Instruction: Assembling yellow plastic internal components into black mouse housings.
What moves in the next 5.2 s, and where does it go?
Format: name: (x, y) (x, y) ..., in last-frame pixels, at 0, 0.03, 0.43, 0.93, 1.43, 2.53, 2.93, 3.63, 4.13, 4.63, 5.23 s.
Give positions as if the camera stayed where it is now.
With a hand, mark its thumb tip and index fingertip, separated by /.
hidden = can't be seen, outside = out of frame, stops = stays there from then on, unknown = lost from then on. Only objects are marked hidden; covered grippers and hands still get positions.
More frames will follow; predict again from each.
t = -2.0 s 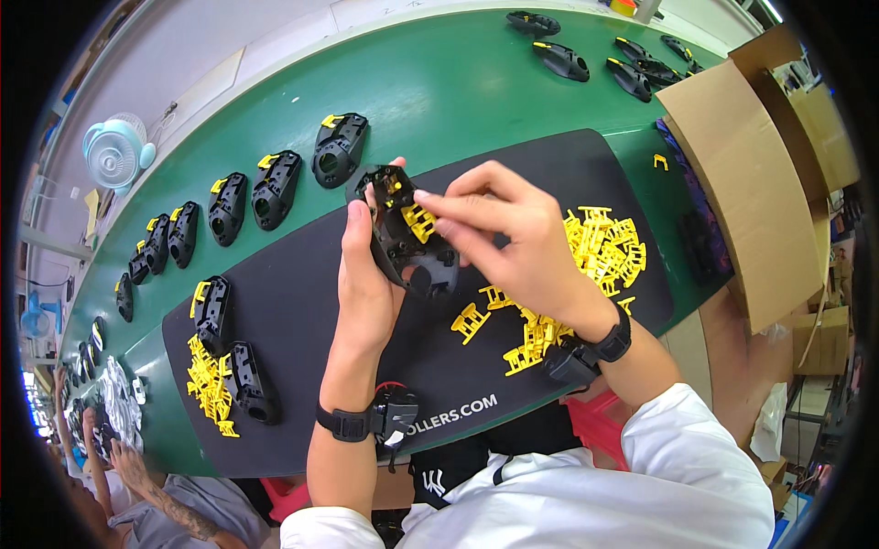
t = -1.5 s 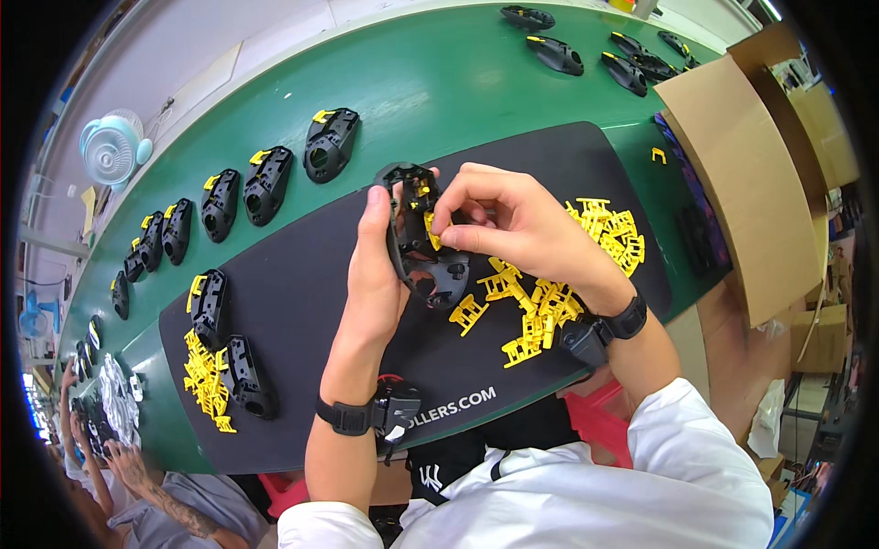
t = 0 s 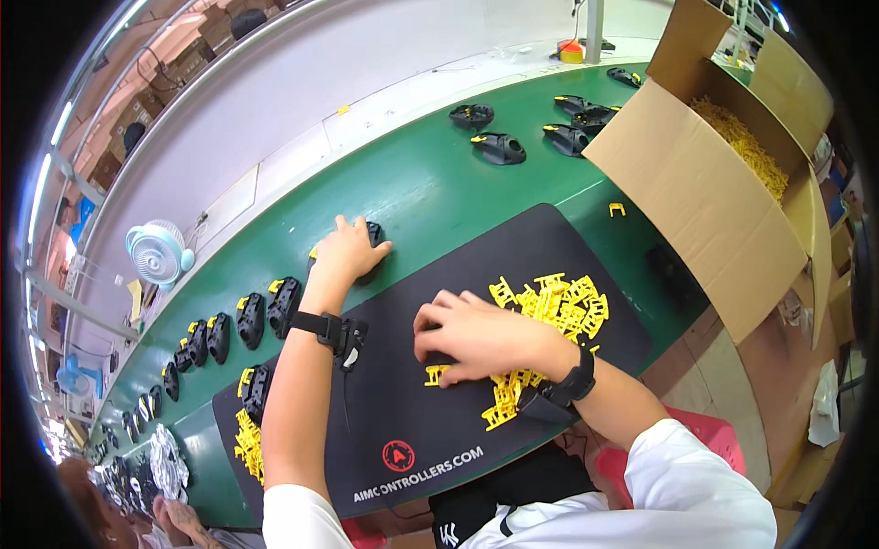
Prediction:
black mouse housing: (363, 247) (366, 246) (298, 280) stops
black mouse housing: (499, 147) (499, 147) (499, 147) (482, 136) (474, 142) (410, 315) (406, 321) (412, 326) (408, 328) (400, 333) (344, 250)
yellow plastic component: (438, 375) (439, 373) (474, 231) (499, 221) (488, 216) (417, 301) (420, 311) (425, 325) (416, 324) hidden hidden
left hand: (390, 241)/(360, 219) (391, 238)/(361, 215) (496, 171)/(508, 139) (511, 173)/(504, 145) (507, 168)/(486, 142) (432, 331)/(402, 275) (388, 326)/(411, 289) (384, 323)/(413, 285) (368, 319)/(407, 288) (367, 313)/(416, 316) (363, 255)/(324, 233)
right hand: (441, 369)/(435, 358) (443, 369)/(435, 357) (479, 234)/(462, 226) (496, 218)/(488, 196) (488, 220)/(486, 195) (431, 295)/(426, 285) (429, 291)/(424, 287) (427, 318)/(432, 313) (422, 327)/(427, 315) (430, 370)/(416, 343) (474, 359)/(468, 338)

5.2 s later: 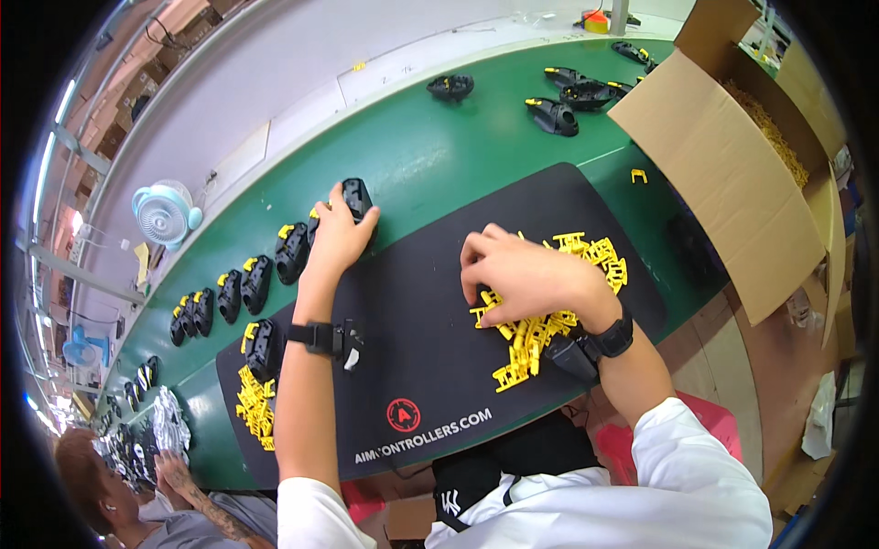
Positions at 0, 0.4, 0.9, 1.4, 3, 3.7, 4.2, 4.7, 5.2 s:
black mouse housing: (356, 203) (347, 212) (336, 223) stops
black mouse housing: (450, 86) (450, 86) (457, 98) (394, 194) (418, 266) (428, 271) (429, 272) (421, 271) (418, 282)
yellow plastic component: (486, 313) (467, 277) (461, 221) (455, 210) (432, 254) (435, 259) (432, 265) (429, 262) (435, 273)
left hand: (375, 208)/(336, 186) (416, 150)/(395, 123) (455, 111)/(435, 115) (413, 236)/(404, 241) (436, 287)/(418, 242) (452, 295)/(428, 250) (446, 291)/(427, 248) (446, 290)/(423, 248) (397, 280)/(412, 234)
right hand: (488, 319)/(482, 297) (465, 289)/(466, 270) (458, 239)/(463, 228) (466, 205)/(464, 197) (448, 249)/(448, 237) (451, 253)/(453, 244) (446, 260)/(448, 252) (447, 253)/(445, 246) (448, 250)/(445, 242)

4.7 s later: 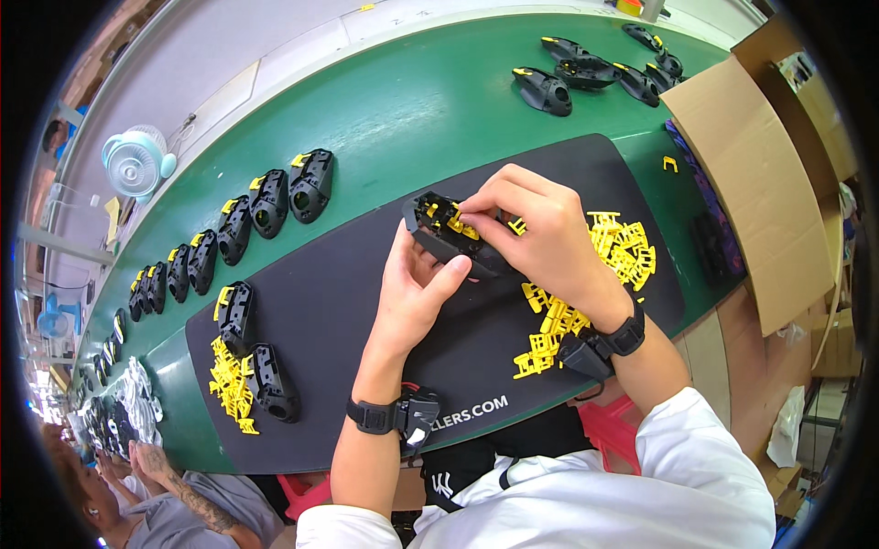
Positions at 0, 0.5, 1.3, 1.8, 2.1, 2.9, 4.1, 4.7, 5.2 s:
black mouse housing: (450, 235) (446, 251) (419, 262) (437, 252) (381, 147) (315, 170) stops
black mouse housing: (543, 91) (543, 91) (543, 91) (543, 91) (543, 91) (502, 104) (468, 219) (457, 216) (454, 244)
yellow plastic component: (461, 224) (463, 237) (453, 265) (441, 253) hidden hidden hidden hidden hidden
yellow plastic component: (534, 295) (534, 295) (534, 295) (534, 295) (534, 295) (518, 196) (480, 199) (469, 204) (468, 239)
left hand: (469, 259)/(441, 206) (415, 243)/(427, 189) (385, 217)/(458, 223) (372, 202)/(437, 193) (380, 141)/(345, 127) (512, 122)/(475, 115) (477, 244)/(444, 188) (433, 211)/(435, 172) (410, 209)/(457, 179)
right hand: (476, 215)/(476, 206) (478, 212)/(474, 201) (472, 287)/(466, 256) (467, 295)/(443, 246) (544, 295)/(516, 269) (522, 197)/(527, 192) (486, 198)/(486, 185) (486, 195)/(481, 184) (465, 238)/(469, 233)

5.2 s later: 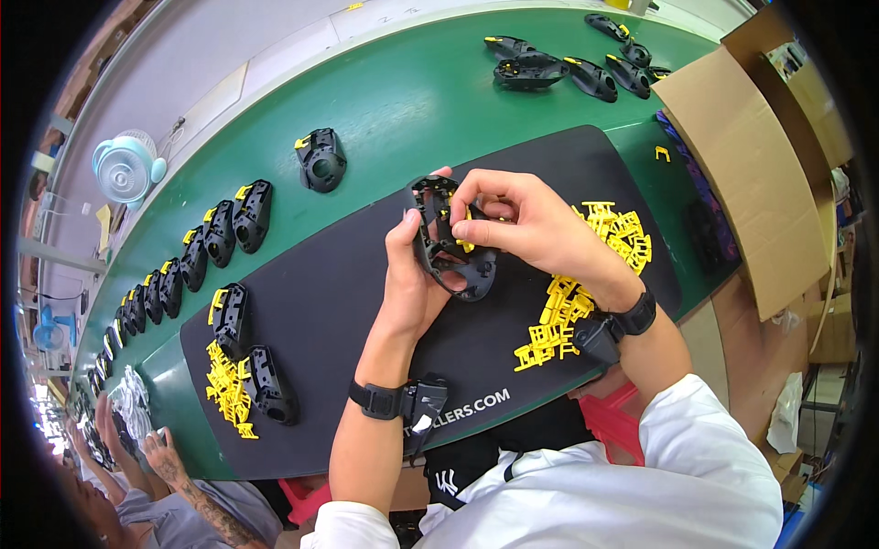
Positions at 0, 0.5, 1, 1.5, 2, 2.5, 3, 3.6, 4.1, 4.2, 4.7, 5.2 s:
black mouse housing: (450, 236) (446, 236) (427, 231) (422, 241) (367, 132) (343, 157) stops
black mouse housing: (527, 73) (527, 73) (527, 73) (527, 73) (527, 73) (524, 70) (483, 182) (440, 217) (460, 214) (465, 215) (456, 215) (437, 239)
yellow plastic component: (464, 231) (461, 233) (448, 213) hidden hidden hidden hidden hidden hidden hidden hidden hidden
yellow plastic component: hidden hidden hidden (546, 204) (508, 223) (516, 139) (507, 180) (471, 215) (459, 209) (461, 206) (449, 210) (445, 240)
left hand: (404, 203)/(450, 173) (406, 203)/(449, 175) (376, 197)/(439, 181) (383, 212)/(444, 220) (386, 131)/(348, 106) (488, 107)/(491, 86) (424, 239)/(428, 221) (429, 247)/(391, 181) (461, 264)/(396, 179) (467, 265)/(403, 182) (440, 244)/(414, 183) (408, 231)/(427, 188)
right hand: (460, 231)/(464, 226) (466, 234)/(465, 219) (454, 256)/(462, 228) (453, 295)/(447, 257) (509, 233)/(508, 208) (520, 139)/(500, 128) (508, 155)/(488, 158) (474, 215)/(460, 197) (475, 206)/(462, 188) (478, 201)/(471, 184) (471, 204)/(461, 187) (457, 250)/(456, 236)

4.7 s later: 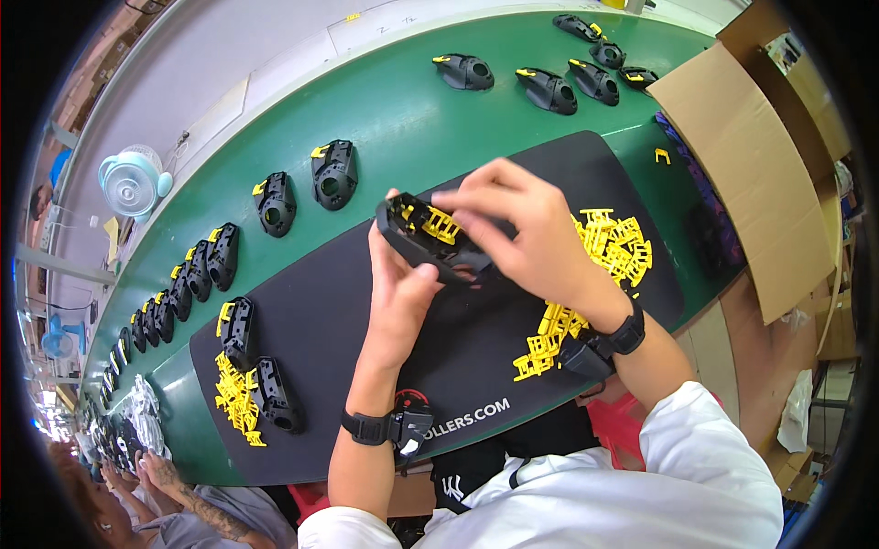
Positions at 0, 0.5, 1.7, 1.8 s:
black mouse housing: (433, 239) (422, 261) (380, 124) (385, 121)
yellow plastic component: (439, 225) (438, 255) hidden hidden
yellow plastic component: hidden (539, 210) (519, 217) (519, 217)
left hand: (431, 259)/(408, 197) (400, 247)/(422, 201) (389, 132)/(360, 105) (389, 127)/(366, 99)
right hand: (464, 217)/(452, 201) (451, 263)/(451, 249) (524, 208)/(528, 193) (522, 206)/(527, 193)

